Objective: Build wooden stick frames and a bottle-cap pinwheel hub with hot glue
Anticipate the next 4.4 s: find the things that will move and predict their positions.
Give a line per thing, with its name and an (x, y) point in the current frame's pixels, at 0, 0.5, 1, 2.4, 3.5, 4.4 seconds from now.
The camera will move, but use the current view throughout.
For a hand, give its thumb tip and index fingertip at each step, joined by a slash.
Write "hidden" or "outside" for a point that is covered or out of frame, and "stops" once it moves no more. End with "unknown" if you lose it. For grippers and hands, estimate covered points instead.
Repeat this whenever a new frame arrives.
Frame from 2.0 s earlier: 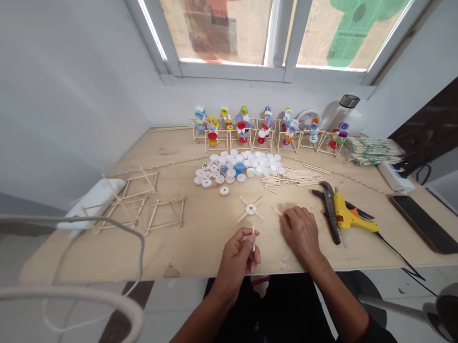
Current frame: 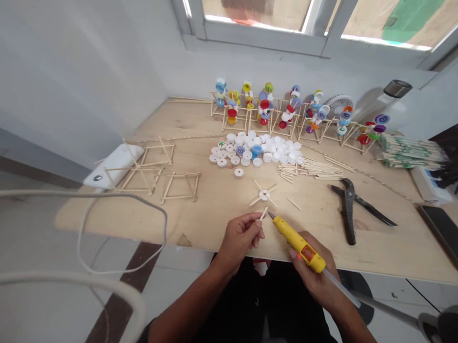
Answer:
yellow hot glue gun: (298, 244) (294, 246) (294, 245) (294, 244) (310, 229) (308, 229)
short wooden stick: (263, 216) (261, 217) (261, 216) (261, 216) (253, 191) (256, 194)
left hand: (265, 223)/(266, 217) (263, 223)/(265, 216) (263, 223)/(263, 217) (262, 223)/(262, 217) (250, 196)/(254, 195) (252, 195)/(256, 194)
right hand: (293, 251)/(291, 250) (289, 250)/(290, 254) (289, 248)/(292, 253) (289, 249)/(295, 256) (296, 235)/(294, 237) (295, 233)/(294, 236)

